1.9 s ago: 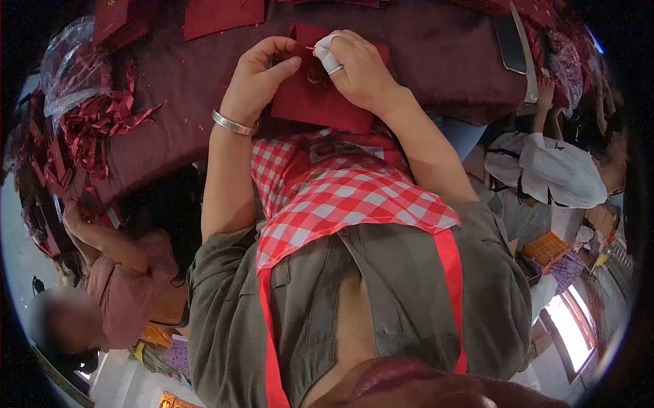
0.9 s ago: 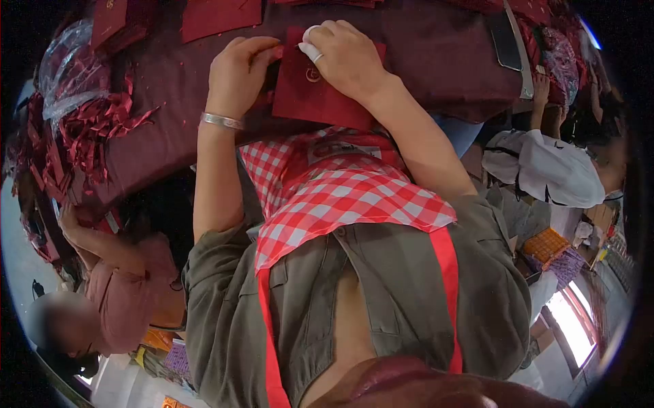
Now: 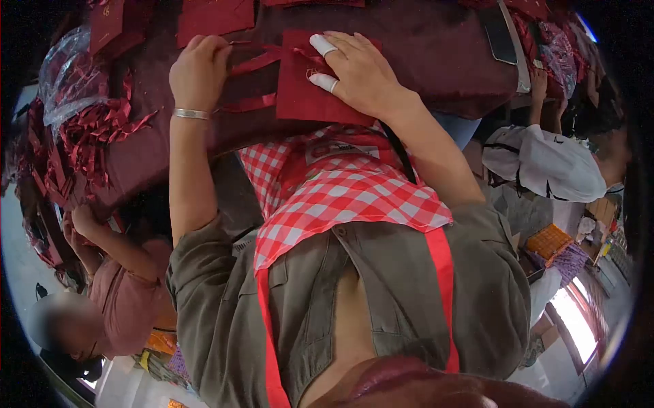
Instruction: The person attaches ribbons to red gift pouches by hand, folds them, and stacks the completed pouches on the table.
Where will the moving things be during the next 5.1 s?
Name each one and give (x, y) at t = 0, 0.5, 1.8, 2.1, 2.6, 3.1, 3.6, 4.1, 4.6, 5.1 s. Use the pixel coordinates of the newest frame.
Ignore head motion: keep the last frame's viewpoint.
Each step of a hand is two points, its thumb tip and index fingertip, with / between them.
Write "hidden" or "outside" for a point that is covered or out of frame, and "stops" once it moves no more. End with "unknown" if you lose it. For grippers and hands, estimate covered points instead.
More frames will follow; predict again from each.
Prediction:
red gift pouch with gold logo: (327, 78) (325, 77) (313, 65) (318, 64) (317, 66) stops
red satin ribbon: (281, 49) (298, 51) (335, 38) (325, 32) (327, 29) (324, 30) (322, 31) (319, 32) stops
left hand: (228, 46)/(223, 45) (290, 72)/(271, 72) (254, 85)/(249, 83) (281, 94)/(271, 78) (275, 96)/(271, 82) (278, 95)/(273, 82) (276, 84)/(274, 83) (274, 92)/(274, 84) (272, 95)/(272, 85) (273, 98)/(269, 83)
right hand: (316, 76)/(316, 40) (318, 62)/(311, 33) (319, 99)/(321, 89) (300, 82)/(293, 69) (304, 87)/(302, 79) (297, 92)/(297, 84) (288, 97)/(288, 85) (295, 91)/(299, 85) (295, 93)/(296, 88) (288, 93)/(297, 89)

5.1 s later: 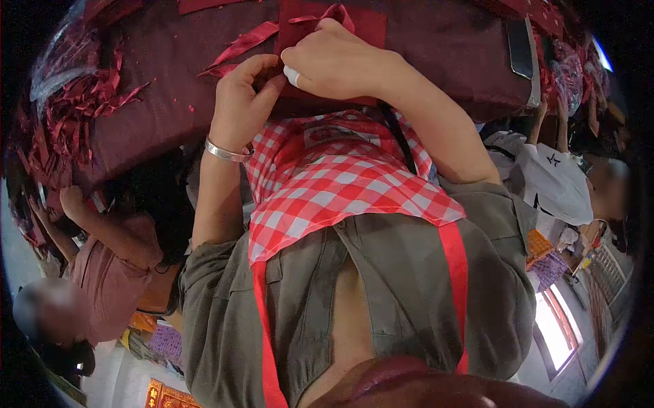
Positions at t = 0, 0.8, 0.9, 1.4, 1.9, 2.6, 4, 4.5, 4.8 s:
red gift pouch with gold logo: (331, 53) (318, 40) (320, 40) (318, 39) (317, 40) (313, 44) outside outside outside
red satin ribbon: (334, 13) (299, 48) (302, 50) (314, 34) (304, 37) (273, 53) hidden hidden hidden
red gift pouch with gold logo: (213, 3) (213, 3) (213, 3) (213, 3) (213, 3) (213, 3) (213, 3) (213, 3) outside
red satin ribbon: hidden hidden hidden hidden hidden hidden (111, 60) (245, 48) (386, 50)
left hand: (280, 78)/(277, 61) (267, 78)/(271, 61) (270, 75)/(275, 57) (270, 73)/(270, 63) (210, 71)/(206, 70) (183, 81)/(180, 79) (114, 72)/(112, 74) (333, 37)/(328, 30) outside
right hand: (298, 75)/(307, 70) (289, 75)/(290, 56) (290, 74)/(292, 52) (318, 67)/(321, 33) (327, 66)/(334, 28) (324, 67)/(336, 20) outside (371, 12)/outside (499, 24)/outside

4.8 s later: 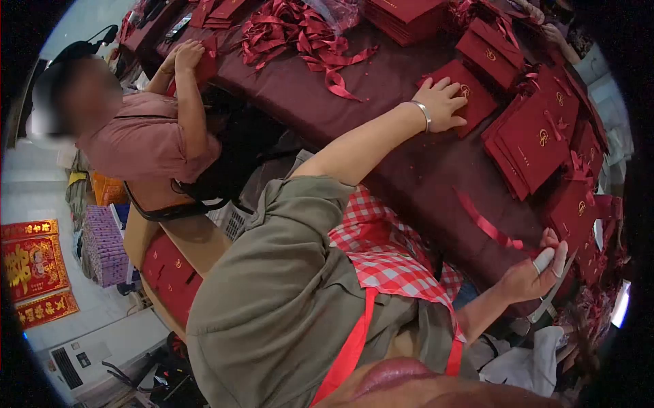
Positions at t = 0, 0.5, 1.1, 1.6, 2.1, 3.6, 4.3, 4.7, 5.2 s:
red gift pouch with gold logo: (460, 97) (434, 126) (440, 187) (451, 200) stops
red satin ribbon: (490, 228) (510, 254) (490, 259) (487, 266) (491, 260) (495, 258) (453, 189) (456, 172) (460, 174)
left hand: (464, 125)/(465, 98) (433, 111)/(428, 87) (416, 165)/(418, 144) (445, 166)/(452, 159) (447, 169)/(454, 162) (445, 163)/(453, 162) (432, 132)/(432, 130) (438, 154)/(438, 152) (425, 187)/(430, 182)
right hand: (551, 252)/(563, 240) (570, 288)/(583, 289) (457, 206)/(469, 192) (459, 198)/(463, 195) (463, 176)/(466, 175) (457, 169)/(462, 167) (446, 198)/(482, 172) (445, 197)/(480, 171) (446, 192)/(481, 170)

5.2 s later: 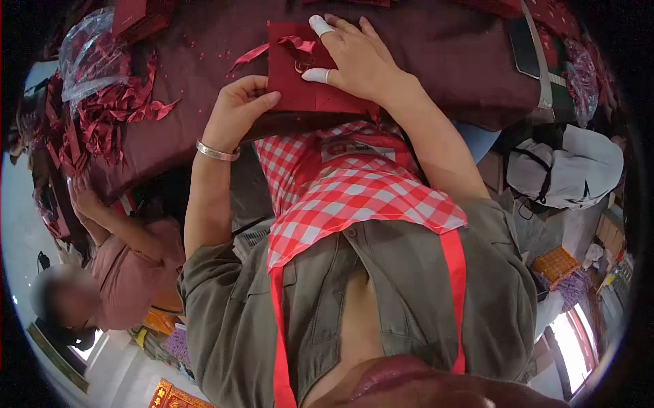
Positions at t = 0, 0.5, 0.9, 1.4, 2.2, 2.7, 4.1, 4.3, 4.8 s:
red gift pouch with gold logo: (321, 69) (317, 61) (315, 61) (314, 61) (335, 61) (333, 62) (321, 53) (320, 55) (317, 58)
red satin ribbon: (302, 45) (324, 58) (330, 67) (329, 67) (309, 37) (305, 35) (308, 52) (310, 53) (307, 58)
left hand: (277, 94)/(280, 84) (270, 89)/(272, 70) (269, 90)/(270, 74) (269, 89)/(269, 76) (290, 86)/(294, 74) (289, 84)/(291, 75) (272, 85)/(274, 77) (271, 86)/(270, 79) (230, 89)/(225, 86)
right hand: (310, 71)/(317, 19) (363, 95)/(348, 73) (385, 125)/(381, 117) (385, 120)/(382, 115) (311, 64)/(305, 54) (305, 72)/(304, 64) (304, 91)/(308, 25) (309, 91)/(325, 21) (312, 90)/(319, 29)

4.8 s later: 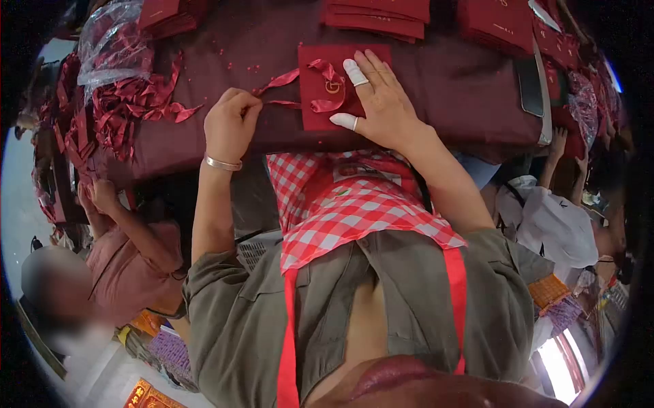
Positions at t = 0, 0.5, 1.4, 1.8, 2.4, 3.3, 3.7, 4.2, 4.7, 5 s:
red gift pouch with gold logo: (345, 87) (347, 87) (326, 105) (302, 102) (329, 109) (330, 105) stops
red satin ribbon: (333, 84) (330, 84) (253, 125) (237, 128) (265, 122) (276, 136) (281, 143) (277, 144) stops
red satin ribbon: hidden hidden (165, 97) (341, 100) (456, 112) (425, 127) (424, 125) (420, 124) hidden hidden
left hand: (258, 105)/(253, 100) (265, 104)/(264, 100) (187, 101)/(182, 100) (330, 107)/(338, 100) (285, 96)/(260, 83) (303, 107)/(280, 84) (293, 91)/(292, 85) (293, 91)/(297, 87) stops
right hand: (337, 117)/(351, 60) (335, 114)/(350, 62) (357, 75)/(376, 39) (341, 122)/(341, 89) (593, 132)/(575, 96) (337, 89)/(334, 80) (338, 90)/(334, 82) (337, 88)/(335, 81) (313, 85)/(311, 79) (304, 87)/(309, 86)

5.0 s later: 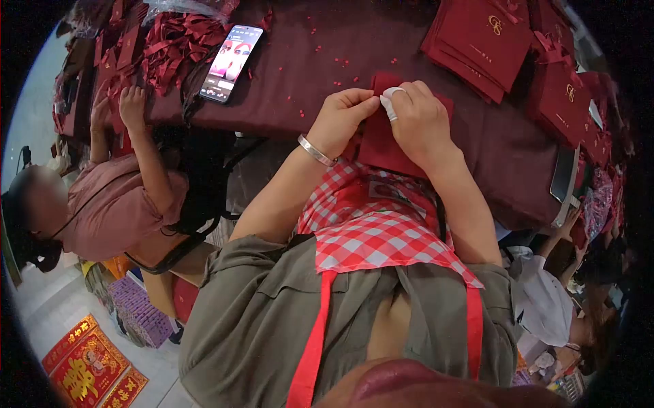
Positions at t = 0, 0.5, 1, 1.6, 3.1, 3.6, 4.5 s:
red gift pouch with gold logo: (407, 126) (403, 120) (404, 120) (403, 121) (409, 119) (405, 107) (411, 103)
red satin ribbon: (353, 148) (348, 147) (351, 152) hidden (361, 133) (361, 133) hidden
red satin ribbon: hidden hidden hidden hidden (410, 152) (397, 94) (405, 95)
left hand: (373, 101)/(377, 98) (371, 96)/(375, 93) (375, 102)/(379, 93) (376, 103)/(379, 93) (371, 90)/(375, 84) (327, 34)/(320, 32) (384, 121)/(362, 97)
right hand: (389, 103)/(394, 104) (380, 102)/(381, 99) (381, 98)/(385, 96) (385, 102)/(385, 98) (397, 120)/(403, 87) (403, 123)/(411, 89) (412, 180)/(405, 171)

